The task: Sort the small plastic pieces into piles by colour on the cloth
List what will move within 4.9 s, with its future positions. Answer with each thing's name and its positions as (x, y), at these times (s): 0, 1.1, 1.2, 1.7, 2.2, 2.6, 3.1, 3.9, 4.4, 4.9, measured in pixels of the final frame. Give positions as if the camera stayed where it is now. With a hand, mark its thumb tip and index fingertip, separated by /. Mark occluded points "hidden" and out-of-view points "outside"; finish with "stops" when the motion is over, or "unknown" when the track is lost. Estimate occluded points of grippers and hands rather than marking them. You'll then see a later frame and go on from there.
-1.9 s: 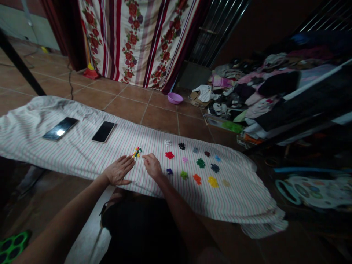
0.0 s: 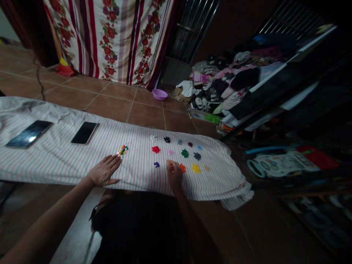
small yellow plastic piece: (168, 164) (197, 166) (196, 166) (196, 166) hidden hidden hidden hidden hidden hidden
right hand: (169, 164)/(167, 162) (199, 168)/(195, 163) (199, 168)/(194, 163) (198, 167)/(194, 163) (184, 161)/(181, 157) (162, 167)/(157, 163) (156, 165)/(152, 161) (152, 164)/(146, 161) (143, 162)/(137, 158) (130, 153)/(124, 150)

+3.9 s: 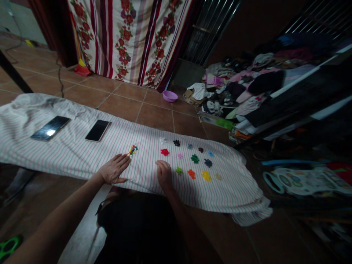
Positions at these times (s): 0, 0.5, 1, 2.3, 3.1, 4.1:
small light blue plastic piece: hidden hidden hidden (137, 153) (137, 155) (161, 154)
right hand: (160, 167)/(154, 163) (152, 164)/(146, 159) (139, 154)/(134, 150) (139, 156)/(136, 154) (138, 158)/(135, 156) (162, 156)/(160, 154)

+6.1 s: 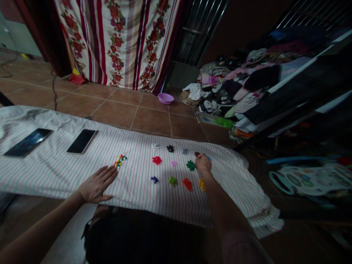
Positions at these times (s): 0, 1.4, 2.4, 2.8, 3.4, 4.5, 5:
small white plastic piece: hidden hidden hidden (120, 166) (123, 165) (160, 148) (159, 147)

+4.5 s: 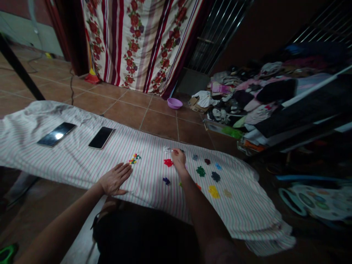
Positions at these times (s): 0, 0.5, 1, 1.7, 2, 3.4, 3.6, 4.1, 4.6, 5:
right hand: (173, 153)/(172, 151) (172, 151)/(171, 150) (172, 151)/(170, 149) (144, 160)/(138, 155) (141, 162)/(136, 152) (140, 162)/(136, 159) stops

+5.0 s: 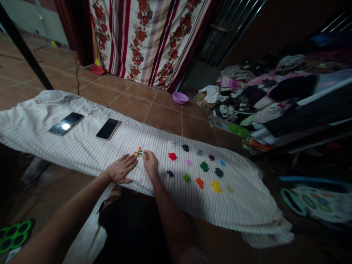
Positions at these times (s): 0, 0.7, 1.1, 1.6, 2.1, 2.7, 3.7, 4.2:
small dark green plastic piece: (144, 153) (156, 167) (187, 168) (208, 167) (207, 166) hidden hidden hidden
right hand: (145, 155)/(143, 152) (156, 170)/(154, 167) (188, 171)/(187, 167) (210, 170)/(207, 166) (211, 168)/(208, 165) (168, 170)/(163, 166) (141, 158)/(140, 155) (142, 159)/(142, 158)

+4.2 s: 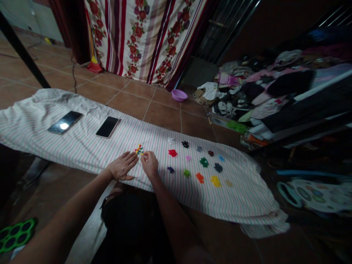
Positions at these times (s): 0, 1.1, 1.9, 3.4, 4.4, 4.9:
small yellow plastic piece: (142, 154) (152, 165) (197, 180) (219, 181) hidden hidden
right hand: (143, 156)/(142, 155) (152, 167)/(151, 166) (198, 181)/(197, 179) (221, 184)/(218, 180) (175, 169)/(171, 165) (142, 154)/(140, 149)

